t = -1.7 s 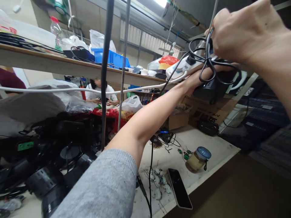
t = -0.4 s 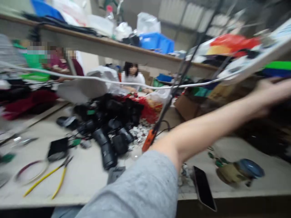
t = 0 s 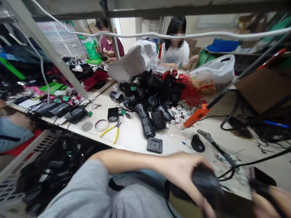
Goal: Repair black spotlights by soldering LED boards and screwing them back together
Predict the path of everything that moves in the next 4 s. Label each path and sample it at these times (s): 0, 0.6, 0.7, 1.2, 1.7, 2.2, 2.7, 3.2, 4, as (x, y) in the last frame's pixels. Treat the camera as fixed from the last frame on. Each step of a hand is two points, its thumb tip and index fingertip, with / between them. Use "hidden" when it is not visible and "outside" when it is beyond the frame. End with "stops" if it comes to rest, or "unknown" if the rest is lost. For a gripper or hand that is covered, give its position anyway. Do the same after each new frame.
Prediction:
black spotlight housing: (208, 187) (134, 137) (135, 138) (134, 137) (137, 136) (140, 138) (139, 137) (140, 138) (140, 141)
orange electric screwdriver: (196, 117) (196, 117) (196, 117) (187, 117) (155, 119) (157, 132) (147, 124) (144, 123) (140, 121)
left hand: (212, 217)/(213, 171) (139, 139)/(135, 128) (140, 140)/(137, 127) (134, 146)/(130, 130) (134, 144)/(136, 130) (141, 144)/(139, 131) (140, 143)/(138, 133) (143, 144)/(139, 133) (143, 146)/(140, 134)

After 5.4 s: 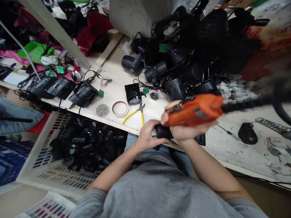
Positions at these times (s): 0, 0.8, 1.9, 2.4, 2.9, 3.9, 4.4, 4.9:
black spotlight housing: (163, 131) (163, 133) (161, 134) (170, 130) (166, 125) (164, 124) (164, 124) (164, 129)
black spotlight half-shell cover: hidden hidden hidden hidden hidden hidden (178, 97) (148, 109)
orange electric screwdriver: (193, 111) (191, 104) hidden (281, 130) outside stops
left hand: (170, 141)/(161, 124) (169, 142)/(162, 125) (170, 143)/(164, 127) (167, 142)/(162, 122) (168, 138)/(157, 122) (158, 133)/(154, 120) (169, 134)/(156, 122) (172, 137)/(157, 124)
right hand: (213, 119)/(167, 110) (214, 111)/(164, 108) (247, 142)/(178, 133) outside/(262, 99) (246, 138)/(274, 122) (159, 132)/(163, 113) (169, 107)/(177, 84) (147, 116)/(147, 97)

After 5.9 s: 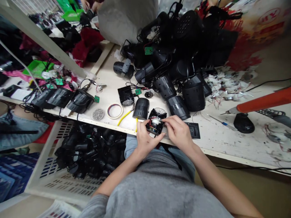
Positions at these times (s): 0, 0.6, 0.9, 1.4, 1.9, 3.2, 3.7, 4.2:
black spotlight housing: (156, 121) (155, 119) (154, 114) (162, 113) stops
orange electric screwdriver: (264, 101) (264, 101) (264, 101) (264, 101) (264, 101) outside hidden hidden
small motor with wired circuit board: (156, 123) (155, 122) (165, 122) (196, 127) (190, 130) (194, 130) (191, 131) (191, 133)
round black pattern disc: hidden hidden hidden (199, 125) (196, 130) (197, 129) (194, 130) (194, 132)
black power cord: hidden hidden hidden (166, 129) (158, 148) (145, 120) stops
left hand: (163, 131)/(149, 121) (158, 130)/(149, 120) (157, 126)/(147, 114) (165, 130)/(164, 129) (157, 154)/(152, 154) (201, 140)/(201, 118) (198, 138)/(198, 123) (195, 137)/(197, 126)
right hand: (166, 122)/(161, 122) (162, 121)/(163, 125) (174, 123)/(175, 127) (198, 134)/(198, 137) (199, 139)/(194, 141) (253, 87)/outside outside/(271, 94) outside/(281, 111)

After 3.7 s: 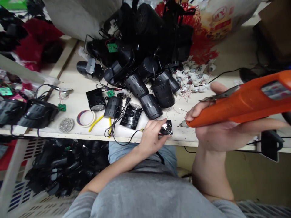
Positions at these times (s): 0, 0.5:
orange electric screwdriver: (243, 102) (241, 130)
right hand: outside/(208, 92) outside/(215, 107)

